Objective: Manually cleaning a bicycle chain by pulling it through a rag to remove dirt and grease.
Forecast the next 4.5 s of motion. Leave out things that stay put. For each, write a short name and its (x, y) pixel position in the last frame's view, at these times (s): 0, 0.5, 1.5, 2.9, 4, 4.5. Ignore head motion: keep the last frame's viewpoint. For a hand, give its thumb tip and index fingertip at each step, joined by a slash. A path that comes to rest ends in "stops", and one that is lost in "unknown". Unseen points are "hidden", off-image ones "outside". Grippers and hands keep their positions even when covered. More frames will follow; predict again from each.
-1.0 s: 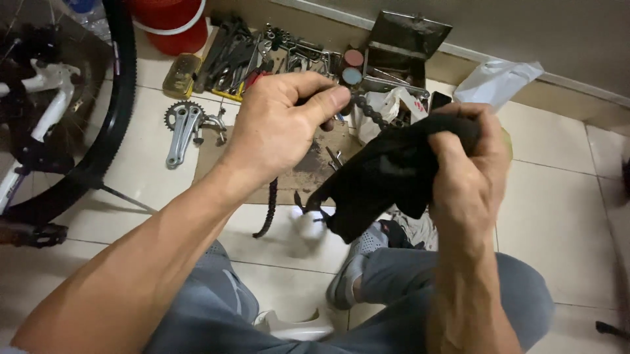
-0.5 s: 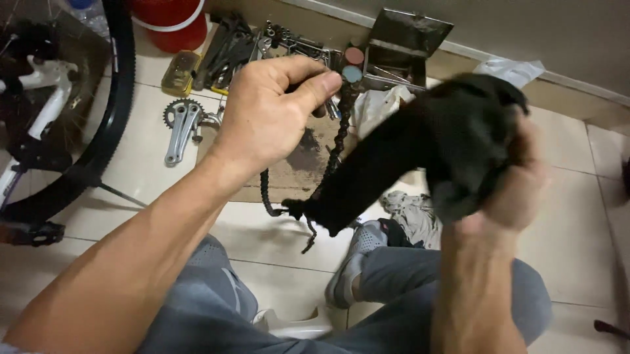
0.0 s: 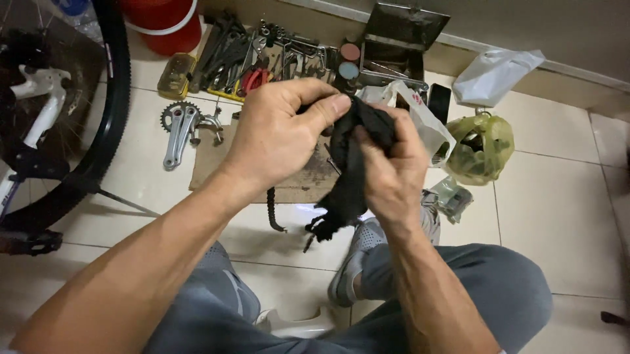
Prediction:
dark bicycle chain: (272, 202) (276, 212) (296, 208) (281, 206) (274, 198) (286, 202)
black rag: (349, 162) (351, 173) (368, 184) (366, 177) (370, 159) (351, 181)
left hand: (347, 101)/(350, 107) (356, 110)/(357, 117) (346, 133)/(354, 137) (351, 122)/(358, 131) (343, 110)/(349, 117) (343, 136)/(351, 124)
right hand: (361, 131)/(365, 112) (362, 129)/(361, 116) (387, 115)/(382, 121) (379, 123)/(381, 114) (405, 133)/(401, 116) (374, 137)/(373, 127)

